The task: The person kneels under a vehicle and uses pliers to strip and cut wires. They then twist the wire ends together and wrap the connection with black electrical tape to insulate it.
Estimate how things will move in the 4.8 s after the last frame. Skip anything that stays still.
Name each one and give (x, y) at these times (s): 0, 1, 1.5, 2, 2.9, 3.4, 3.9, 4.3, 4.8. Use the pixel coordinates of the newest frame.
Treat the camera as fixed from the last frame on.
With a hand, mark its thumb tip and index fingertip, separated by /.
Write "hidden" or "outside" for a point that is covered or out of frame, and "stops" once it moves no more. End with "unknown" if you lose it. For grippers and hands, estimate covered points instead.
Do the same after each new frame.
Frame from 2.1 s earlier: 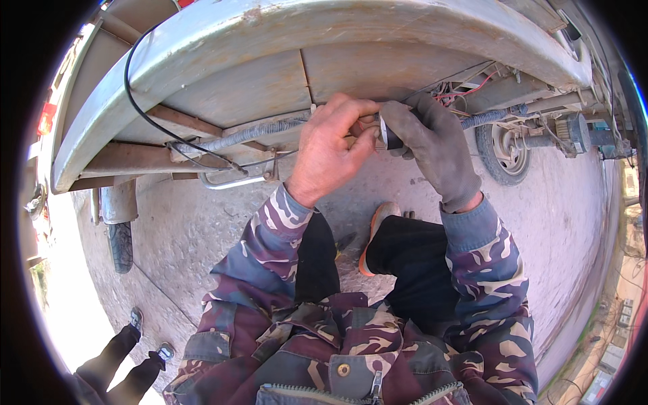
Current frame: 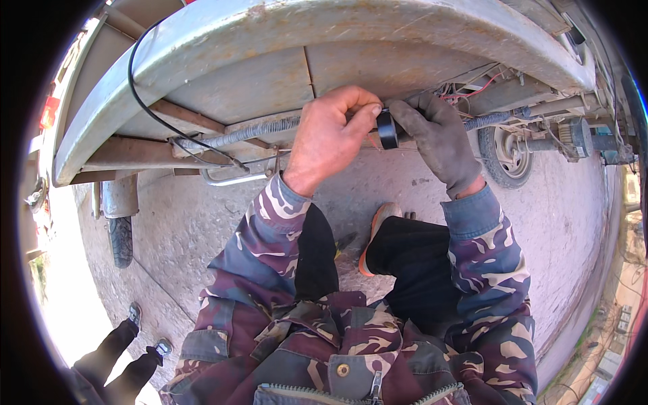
black electrical tape roll: (387, 130) (363, 89) (367, 93) (386, 121) (360, 102) (361, 90) (358, 114) (386, 121) (384, 127)
left hand: (372, 111)/(375, 106) (354, 98)/(359, 74) (365, 95)/(362, 77) (369, 105)/(371, 97) (356, 93)/(356, 93) (351, 100)/(351, 71) (373, 116)/(373, 94) (373, 113)/(374, 102) (372, 111)/(373, 107)
right hand: (394, 107)/(395, 110) (391, 98)/(386, 100) (392, 102)/(391, 101) (393, 102)/(391, 102) (392, 100)/(385, 96) (392, 103)/(386, 98) (392, 101)/(388, 98) (392, 102)/(389, 99) (388, 118)/(385, 112)

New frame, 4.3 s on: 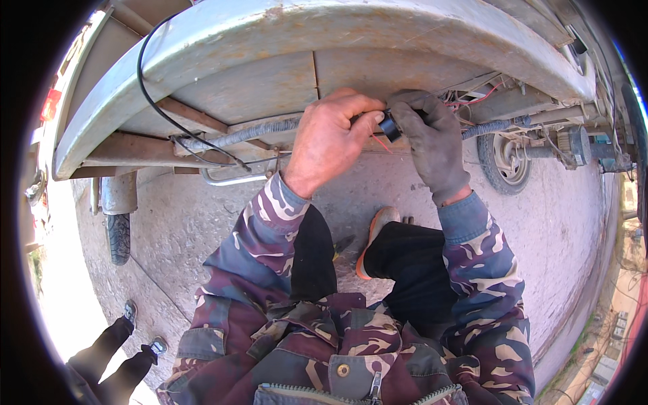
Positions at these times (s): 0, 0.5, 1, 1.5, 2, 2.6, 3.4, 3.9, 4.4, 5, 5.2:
black electrical tape roll: (389, 127) (387, 133) (393, 129) (386, 106) (377, 80) (378, 83) (383, 98) (387, 113) (387, 101) (373, 82) (371, 83)
thin black spliced wire: (386, 110) (388, 113) (379, 113) (368, 112) (383, 103) (384, 103) (378, 98) (377, 105) (373, 113) (384, 101) (383, 102)
left hand: (377, 119)/(377, 108) (376, 116)/(376, 112) (369, 118)/(373, 114) (368, 120)/(370, 114) (368, 99)/(367, 110) (373, 103)/(368, 114) (365, 106)/(361, 99) (366, 113)/(367, 107) (365, 117)/(367, 113) (372, 108)/(368, 115) (374, 107)/(370, 117)
right hand: (396, 108)/(392, 105) (391, 123)/(388, 117) (410, 108)/(384, 117) (415, 92)/(394, 104) (402, 97)/(396, 100) (386, 109)/(378, 82) (379, 116)/(387, 106) (394, 114)/(392, 117) (394, 120)/(387, 111) (390, 114)/(393, 104) (387, 111)/(385, 101)

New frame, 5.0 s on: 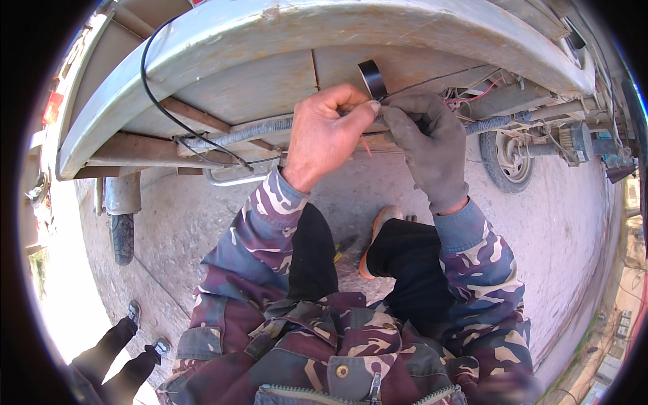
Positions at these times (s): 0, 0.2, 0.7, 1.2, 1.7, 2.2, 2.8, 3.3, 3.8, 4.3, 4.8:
black electrical tape roll: (373, 80) (370, 82) (382, 103) (399, 119) (397, 94) (387, 86) (400, 114) (406, 135) (392, 167) (369, 215) (337, 247)
thin black spliced wire: (384, 99) (383, 99) (382, 104) (382, 106) (383, 113) (397, 98) (393, 108) (396, 114) (395, 109) (394, 105) (400, 104)
left hand: (372, 106)/(368, 113) (373, 104)/(370, 115) (373, 110)/(367, 114) (373, 116)/(376, 108) (377, 118)/(378, 112) (388, 92)/(373, 116) (387, 112)/(377, 116) (388, 117)/(388, 116) (384, 113)/(390, 113) (386, 109)/(386, 108) (392, 108)/(392, 113)
right hand: (390, 111)/(393, 102) (387, 109)/(385, 99) (392, 112)/(392, 106) (410, 108)/(400, 111) (415, 105)/(408, 101) (406, 106)/(407, 82) (399, 118)/(401, 104) (414, 118)/(395, 126) (393, 120)/(394, 125) (353, 230)/(354, 210) (312, 272)/(324, 242)

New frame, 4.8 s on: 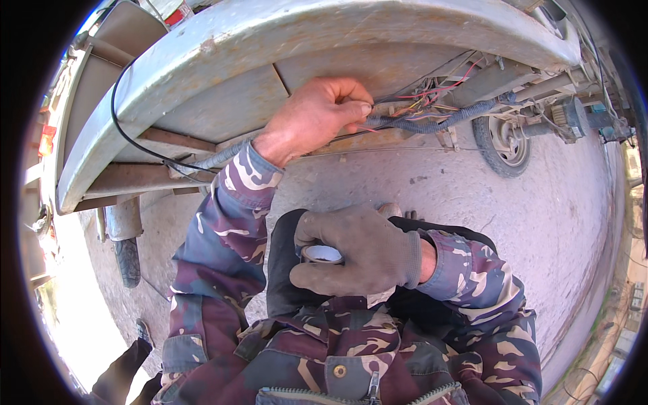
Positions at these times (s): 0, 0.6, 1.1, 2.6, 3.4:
thin black spliced wire: (376, 102) (370, 99) (375, 99) (355, 100) (351, 91)
left hand: (368, 108)/(369, 112) (359, 102)/(360, 106) (365, 106)/(364, 99) (342, 110)/(339, 105) (337, 192)/(340, 184)
right hand: (298, 281)/(310, 250) (299, 282)/(310, 250) (301, 286)/(310, 251) (303, 281)/(309, 248) (346, 230)/(354, 216)

